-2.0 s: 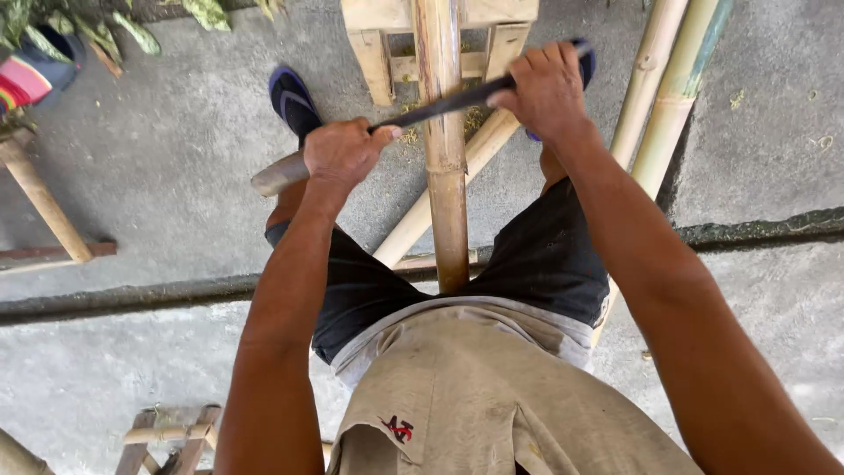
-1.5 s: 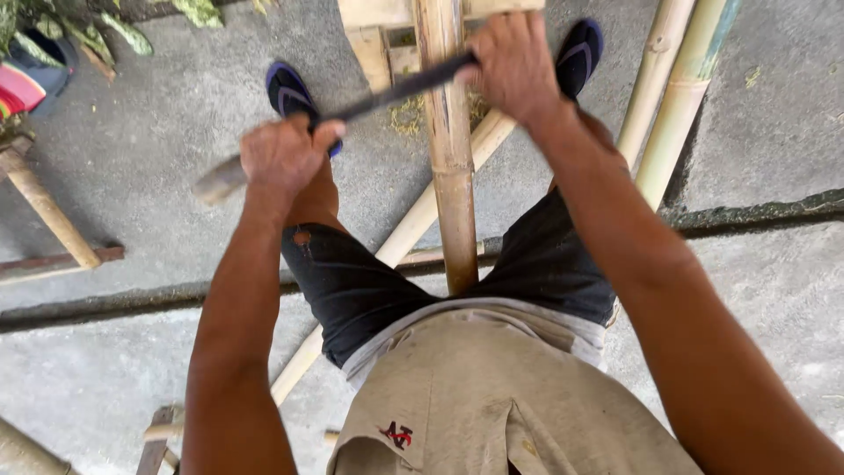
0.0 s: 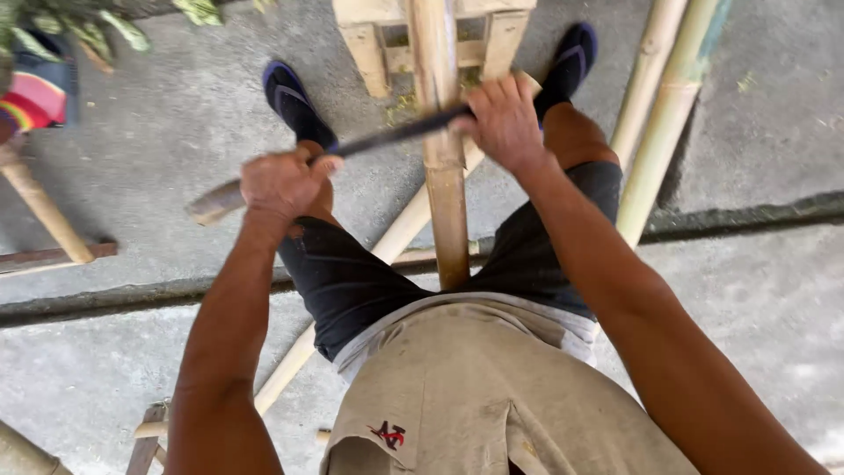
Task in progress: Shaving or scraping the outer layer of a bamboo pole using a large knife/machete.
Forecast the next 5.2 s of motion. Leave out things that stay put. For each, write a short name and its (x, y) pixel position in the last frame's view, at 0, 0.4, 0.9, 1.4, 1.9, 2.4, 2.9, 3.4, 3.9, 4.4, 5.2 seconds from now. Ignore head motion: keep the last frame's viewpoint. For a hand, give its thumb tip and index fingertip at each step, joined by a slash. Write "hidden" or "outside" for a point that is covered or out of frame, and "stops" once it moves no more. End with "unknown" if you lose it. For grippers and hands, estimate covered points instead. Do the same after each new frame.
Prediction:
machete with wooden handle: (364, 145) (362, 141) (364, 140) (361, 152) (364, 139) (375, 111) (382, 157) (385, 161) (410, 84) (407, 79) outside
left hand: (341, 163)/(311, 173) (342, 156)/(312, 161) (338, 153)/(309, 169) (337, 168)/(303, 172) (342, 152)/(308, 177) (351, 138)/(316, 160) (370, 170)/(337, 176) (340, 198)/(320, 175) (352, 113)/(331, 109) (352, 97)/(328, 94) (344, 25)/(325, 21)
right hand: (451, 128)/(475, 105) (450, 132)/(471, 112) (449, 118)/(473, 98) (445, 133)/(469, 116) (451, 120)/(470, 96) (459, 88)/(480, 69) (470, 137)/(486, 113) (490, 114)/(500, 111) (537, 49)/(533, 6) (533, 45)/(539, 1) outside

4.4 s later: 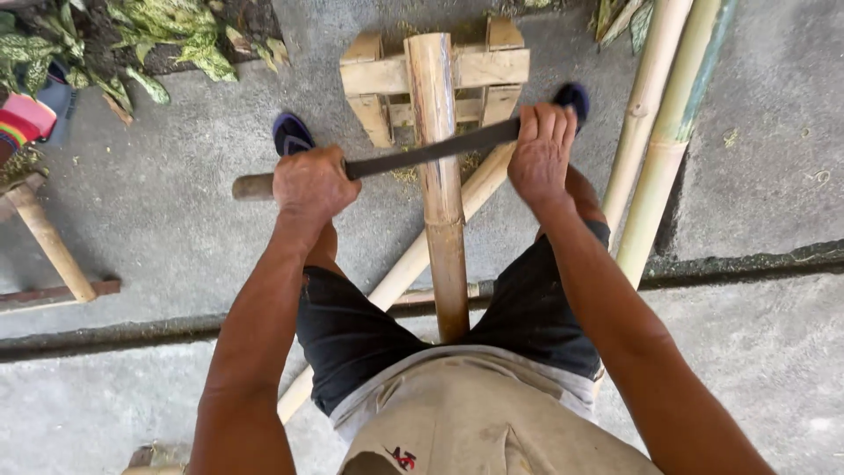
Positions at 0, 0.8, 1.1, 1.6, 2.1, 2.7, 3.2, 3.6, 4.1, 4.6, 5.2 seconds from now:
machete with wooden handle: (409, 158) (413, 89) (414, 154) (413, 133) (415, 113) (417, 114) (419, 100) (421, 47) (416, 90) (415, 115) (396, 114)
left hand: (357, 175)/(335, 172) (352, 114)/(335, 110) (357, 174)/(336, 170) (354, 154)/(332, 150) (355, 135)/(340, 126) (355, 146)/(336, 132) (358, 133)/(335, 116) (344, 81)/(329, 62) (354, 118)/(331, 115) (357, 148)/(336, 137) (338, 144)/(317, 142)
right hand: (525, 129)/(528, 94) (552, 79)/(549, 28) (535, 139)/(536, 99) (536, 129)/(539, 79) (547, 98)/(545, 51) (537, 105)/(541, 61) (548, 101)/(553, 49) unknown

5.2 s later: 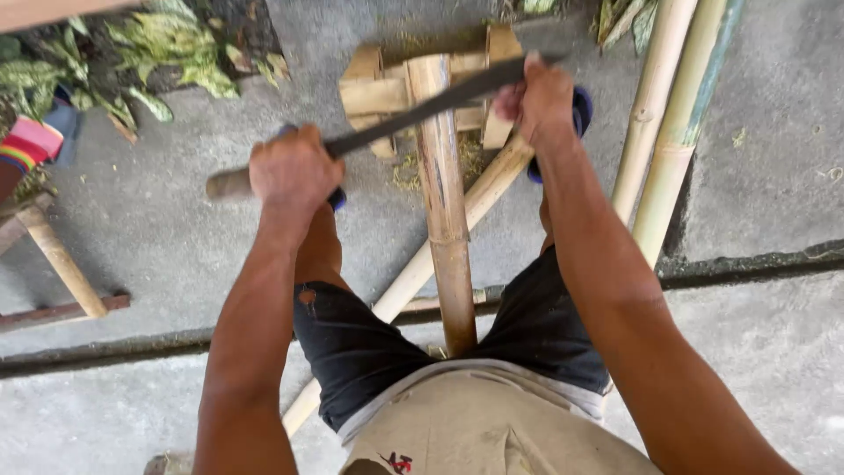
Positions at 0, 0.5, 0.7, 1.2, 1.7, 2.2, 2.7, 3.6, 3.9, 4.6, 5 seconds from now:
machete with wooden handle: (388, 128) (355, 169) (356, 151) (361, 149) (367, 94) (369, 115) (365, 113) (372, 119) (367, 123) (375, 122) (370, 71)
left hand: (332, 159)/(311, 157) (306, 195)/(277, 195) (303, 174)/(282, 169) (309, 167)/(287, 163) (308, 139)/(288, 138) (311, 142)/(290, 143) (314, 147)/(295, 142) (317, 135)/(295, 127) (311, 137)/(290, 136) (317, 143)/(297, 136) (312, 117)/(295, 117)
right hand: (537, 58)/(511, 83) (490, 92)/(472, 107) (501, 78)/(480, 93) (507, 83)/(483, 95) (515, 43)/(497, 59) (516, 50)/(489, 68) (515, 58)/(492, 70) (520, 43)/(495, 57) (517, 55)/(495, 65) (523, 35)/(496, 54) (529, 16)/(498, 32)

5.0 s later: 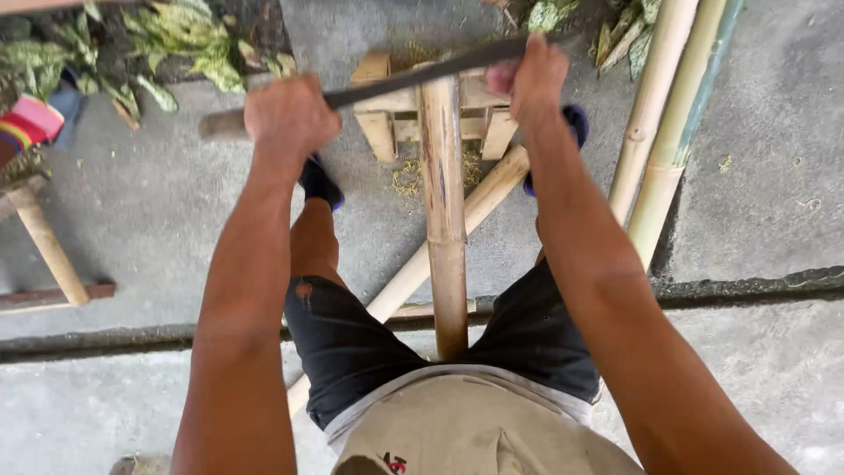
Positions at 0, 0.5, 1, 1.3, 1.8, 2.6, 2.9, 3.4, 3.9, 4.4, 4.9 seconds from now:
machete with wooden handle: (385, 86) (379, 120) (403, 72) (401, 166) (419, 188) (377, 203) (386, 205) (387, 198) (330, 212) (279, 318) (338, 316)
short scraped bamboo pole: (446, 214) (446, 214) (446, 214) (446, 214) (447, 244) (433, 224) (433, 214) (432, 219) (431, 242) (437, 279) (441, 266)
left hand: (326, 125)/(309, 124) (332, 123)/(309, 124) (343, 125)/(319, 115) (347, 199)/(326, 192) (401, 259)/(378, 253) (399, 278)/(392, 282) (405, 275)/(399, 279) (411, 261)/(404, 264) (394, 269)/(389, 267) (338, 375)/(327, 366) (368, 384)/(355, 380)
right hand: (536, 45)/(507, 58) (535, 64)/(509, 74) (535, 40)/(513, 52) (528, 116)/(504, 128) (432, 327)/(457, 298) (422, 324)/(447, 295) (424, 310)/(447, 280) (422, 305)/(448, 276) (428, 283)/(460, 254) (426, 297)/(465, 272) (423, 288)/(463, 264)

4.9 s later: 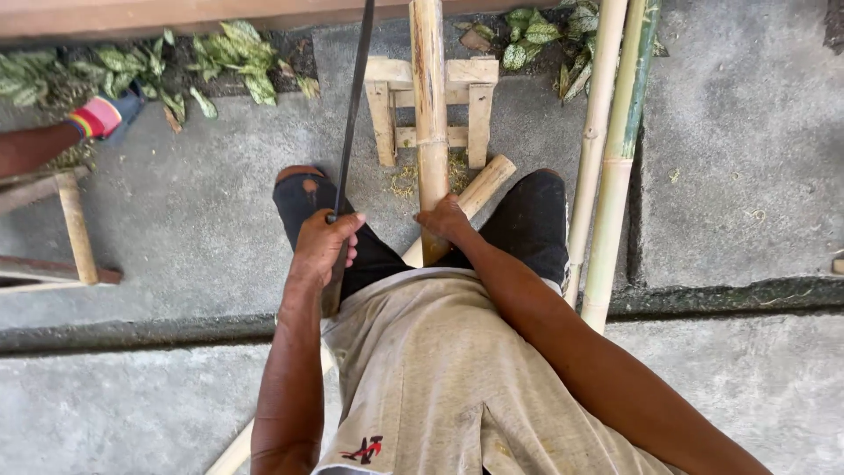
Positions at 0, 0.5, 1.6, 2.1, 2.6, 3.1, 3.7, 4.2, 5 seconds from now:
machete with wooden handle: (347, 152) (376, 131) (406, 56) (393, 48) (392, 39) (395, 21) (399, 34) stops
left hand: (366, 224)/(354, 230) (364, 196)/(339, 190) (354, 69)/(347, 68) (352, 42)/(349, 36) (355, 28)/(351, 20) (359, 24)/(353, 20) (357, 37)/(353, 29) (362, 42)/(353, 37) (364, 48)/(351, 42)
right hand: (416, 218)/(452, 205) (422, 215)/(457, 200) (466, 35)/(488, 20) (475, 42)/(494, 33) (477, 46)/(493, 36) (475, 42)/(494, 34) (477, 35)/(497, 21) stops

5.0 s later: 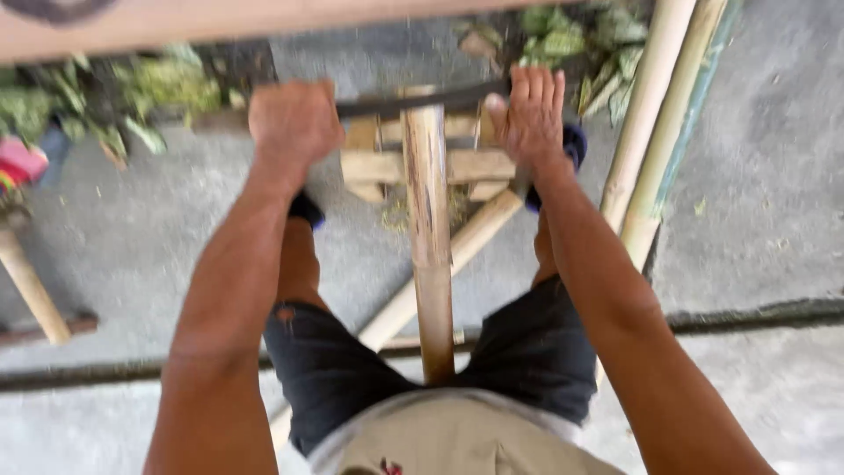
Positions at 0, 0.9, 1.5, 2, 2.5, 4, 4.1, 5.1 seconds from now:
machete with wooden handle: (388, 104) (408, 111) (386, 92) (391, 145) (424, 189) (398, 108) (400, 107) (423, 114)
left hand: (340, 127)/(323, 117) (328, 129)/(323, 127) (357, 115)/(325, 133) (357, 169)/(327, 182) (417, 225)/(416, 247) (333, 131)/(317, 106) (336, 132)/(319, 110) (362, 135)/(332, 137)
right hand: (492, 101)/(518, 71) (486, 94)/(516, 55) (461, 76)/(482, 52) (448, 127)/(482, 108) (435, 275)/(461, 215) unknown

